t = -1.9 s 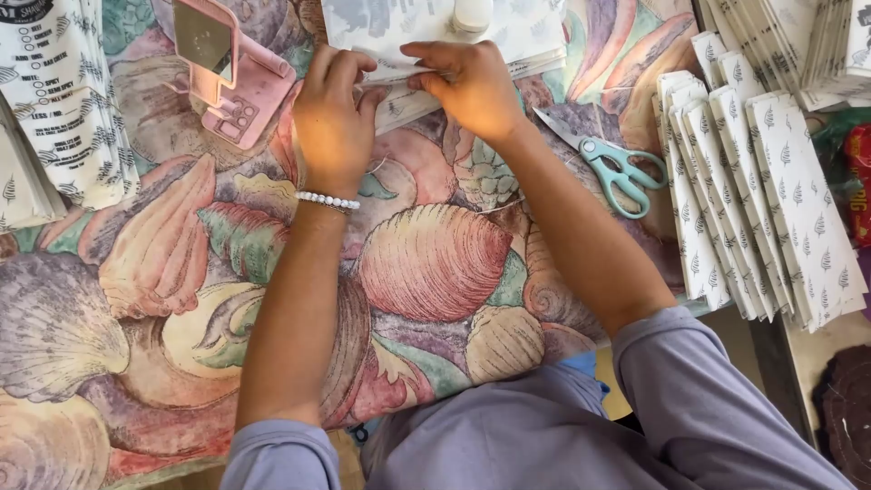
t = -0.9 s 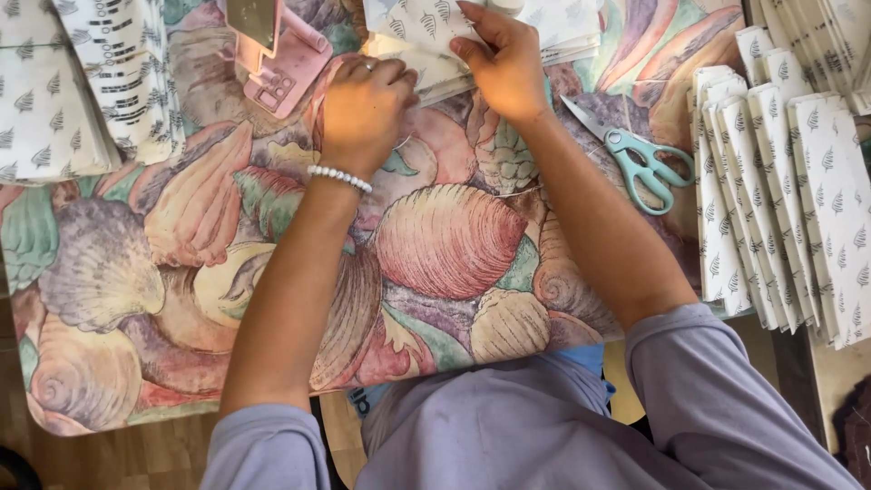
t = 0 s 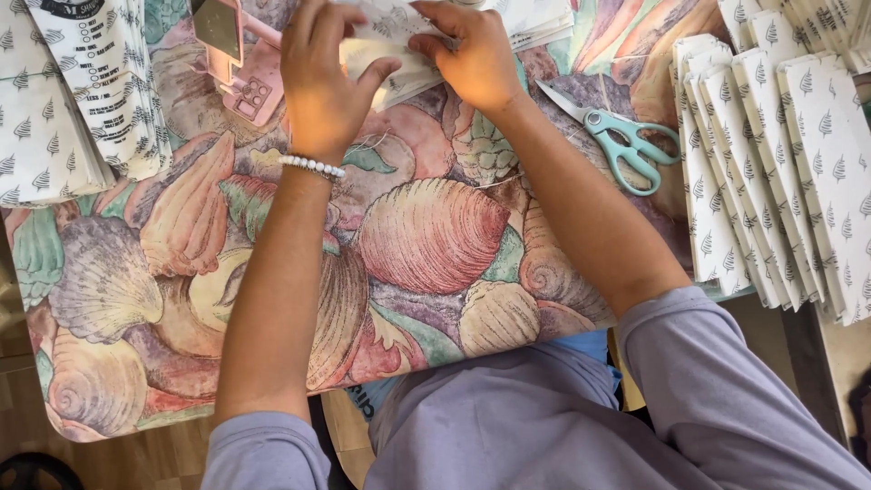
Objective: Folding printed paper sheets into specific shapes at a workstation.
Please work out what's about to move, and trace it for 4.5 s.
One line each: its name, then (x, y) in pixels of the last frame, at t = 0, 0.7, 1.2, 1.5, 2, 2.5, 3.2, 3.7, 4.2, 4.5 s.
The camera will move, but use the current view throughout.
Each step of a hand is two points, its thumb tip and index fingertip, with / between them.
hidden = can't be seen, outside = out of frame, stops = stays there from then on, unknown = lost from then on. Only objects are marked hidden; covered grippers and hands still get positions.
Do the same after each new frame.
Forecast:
leaf-printed white paper wrapper: (429, 14) (406, 34) (333, 147) (396, 199) (428, 220) (444, 236) (435, 231) (463, 278) (459, 224) (466, 227)
left hand: (402, 62)/(362, 31) (354, 42)/(359, 46) (277, 200)/(263, 170) (325, 238)/(332, 221) (322, 259)/(335, 251) (345, 264)/(349, 260) (355, 256)/(356, 251) (373, 278)/(373, 264) (350, 264)/(354, 241) (342, 249)/(354, 232)
right hand: (413, 37)/(409, 7) outside/(467, 25) (466, 122)/outside (515, 212)/(568, 94) (533, 236)/(603, 141) (555, 218)/(604, 159) (545, 228)/(572, 189) (563, 228)/(596, 176) (550, 223)/(591, 182) (560, 217)/(610, 170)

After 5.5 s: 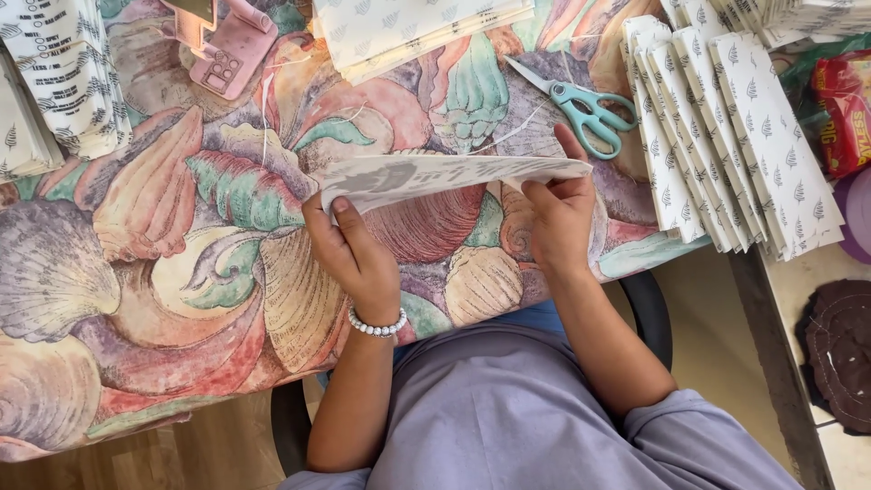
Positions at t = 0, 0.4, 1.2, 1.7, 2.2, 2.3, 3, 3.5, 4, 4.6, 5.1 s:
leaf-printed white paper wrapper: (442, 173) (445, 152) (429, 145) (403, 151) (453, 293) (454, 293) (467, 304) (465, 278) (467, 277) (470, 277) (475, 274)
left hand: (336, 204)/(348, 195) (336, 196)/(333, 181) (343, 201)/(346, 187) (342, 207)/(348, 192) (350, 289)/(337, 255) (352, 254)/(329, 219) (395, 243)/(395, 251) (374, 222)/(378, 229) (380, 234)/(385, 230) (364, 202)/(360, 205) (372, 234)/(375, 226)
right hand: (524, 186)/(561, 134) (538, 169)/(583, 110) (501, 147)/(520, 80) (434, 86)/(427, 78) (447, 206)/(444, 207) (439, 199)/(438, 201) (449, 235)/(460, 244) (440, 204)/(449, 209) (443, 220)/(433, 217) (434, 209)/(420, 210) (437, 220)/(414, 216)

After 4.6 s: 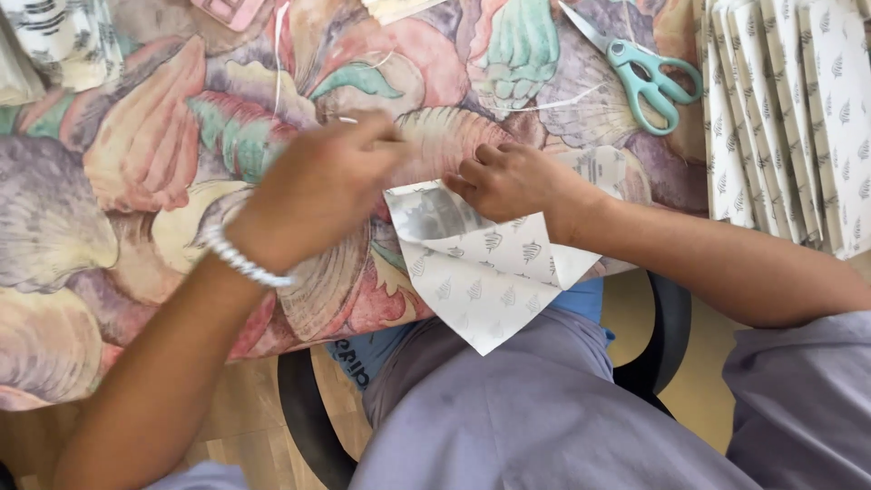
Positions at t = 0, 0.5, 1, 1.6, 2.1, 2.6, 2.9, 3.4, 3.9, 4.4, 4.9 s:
left hand: (397, 163)/(392, 166) (399, 198)/(403, 189) (398, 203)/(397, 204) (391, 212)/(386, 211) (408, 208)/(417, 193) (409, 209)/(424, 190) (427, 219)/(437, 181) (430, 224)/(439, 181) (432, 229)/(456, 182) (454, 221)/(477, 176) (464, 219)/(479, 175)
right hand: (468, 175)/(453, 174) (475, 189)/(449, 182) (476, 191)/(433, 191) (476, 193)/(432, 193) (474, 191)/(438, 192) (472, 191)/(440, 196) (513, 164)/(495, 174) (583, 161)/(566, 158) (575, 178)/(540, 169) (569, 177)/(562, 168) (612, 160)/(611, 154)

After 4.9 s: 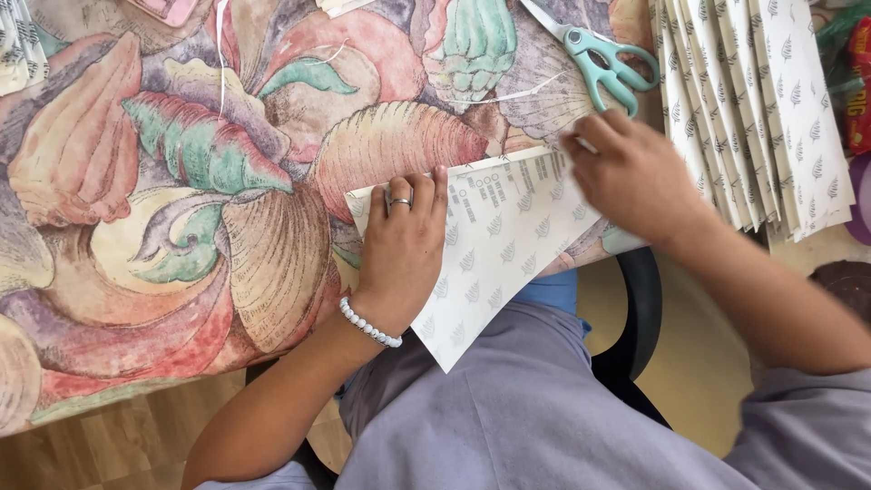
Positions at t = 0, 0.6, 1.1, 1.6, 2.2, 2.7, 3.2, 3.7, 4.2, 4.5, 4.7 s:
leaf-printed white paper wrapper: (479, 238) (474, 236) (483, 235) (483, 236) (495, 240) (533, 107) (434, 154) (487, 157) (471, 138) (493, 147) (488, 155)
left hand: (425, 218)/(438, 172) (416, 219)/(434, 173) (420, 219)/(437, 177) (484, 199)/(467, 164) (472, 190)/(467, 143) (425, 168)/(433, 136) (327, 302)/(279, 123) (374, 145)/(377, 135) (352, 175)/(362, 161) (385, 216)/(388, 202) (383, 223)/(387, 215)
right hand: (573, 152)/(572, 146) (550, 163)/(542, 159) (569, 153)/(560, 153) (616, 151)/(603, 117) (615, 148)/(622, 124) (545, 151)/(558, 103) (536, 138)/(567, 122) (485, 99)/(462, 81) (443, 228)/(428, 209) (440, 239)/(434, 213) (438, 242)/(433, 222)

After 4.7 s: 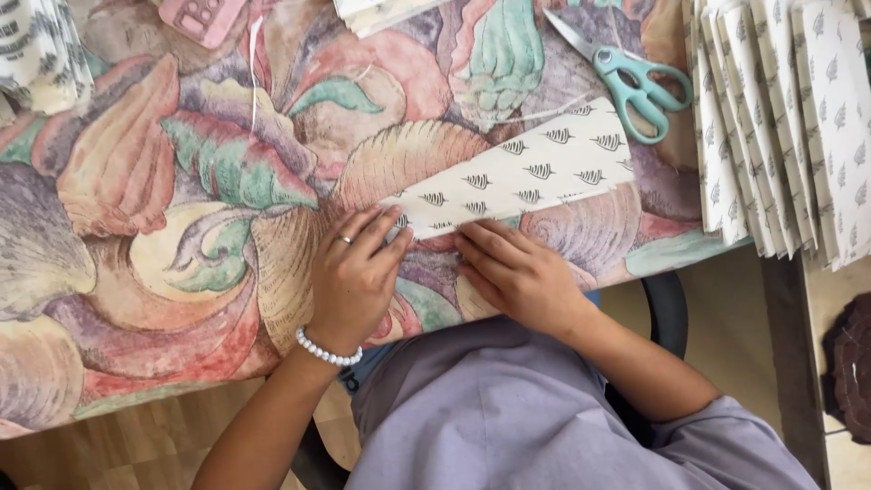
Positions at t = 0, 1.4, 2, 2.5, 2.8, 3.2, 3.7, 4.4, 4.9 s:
leaf-printed white paper wrapper: (510, 177) (499, 181) (501, 180) (503, 181) (507, 178) (493, 180) (507, 177) (498, 177) (491, 271)
left hand: (404, 241)/(408, 232) (391, 241)/(403, 223) (391, 244)/(404, 224) (390, 248)/(405, 225) (391, 250)/(404, 229) (389, 252)/(405, 231) (390, 259)/(448, 229) (426, 192)/(410, 188) (396, 294)/(391, 308)
right hand: (458, 263)/(454, 243) (522, 223)/(522, 218) (527, 221)/(529, 217) (526, 223)/(529, 217) (474, 226)/(463, 202) (504, 168)/(505, 156) (529, 215)/(518, 210) (549, 209)/(547, 217) (545, 252)/(550, 250)

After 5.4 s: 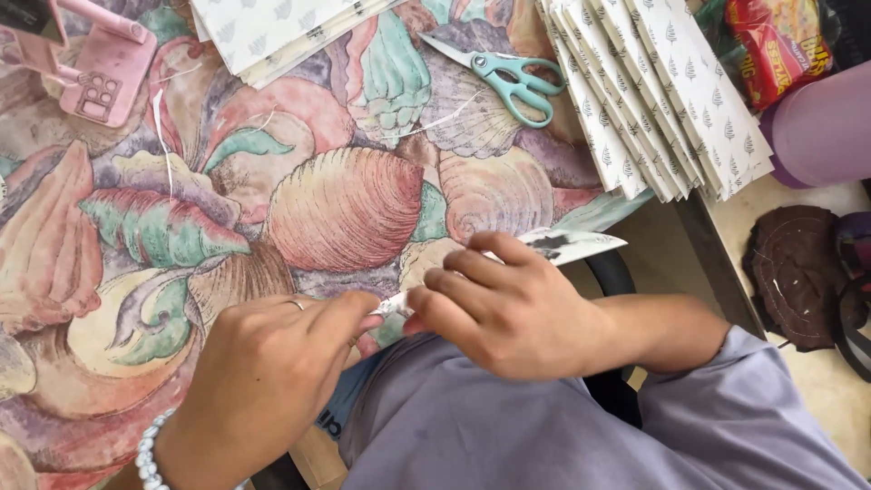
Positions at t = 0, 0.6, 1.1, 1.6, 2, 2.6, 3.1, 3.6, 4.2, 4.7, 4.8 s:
leaf-printed white paper wrapper: (504, 265) outside stops
leaf-printed white paper wrapper: hidden outside outside outside outside outside outside outside outside (261, 157) (289, 164)
left hand: (378, 324)/(359, 324) (236, 157)/(236, 165) (188, 8)/(191, 18) (265, 60)/(246, 45) (248, 37)/(243, 31) (249, 49)/(266, 45) (260, 36)/outside outside outside/(180, 12) (144, 209)/(121, 161) (163, 211)/(158, 179)
right hand: (401, 321)/(422, 295) (689, 14)/(717, 39) (284, 23)/(276, 35) outside (274, 36)/(276, 33) outside (267, 10)/(270, 7) outside outside (327, 96)/outside (361, 115)/(352, 28)

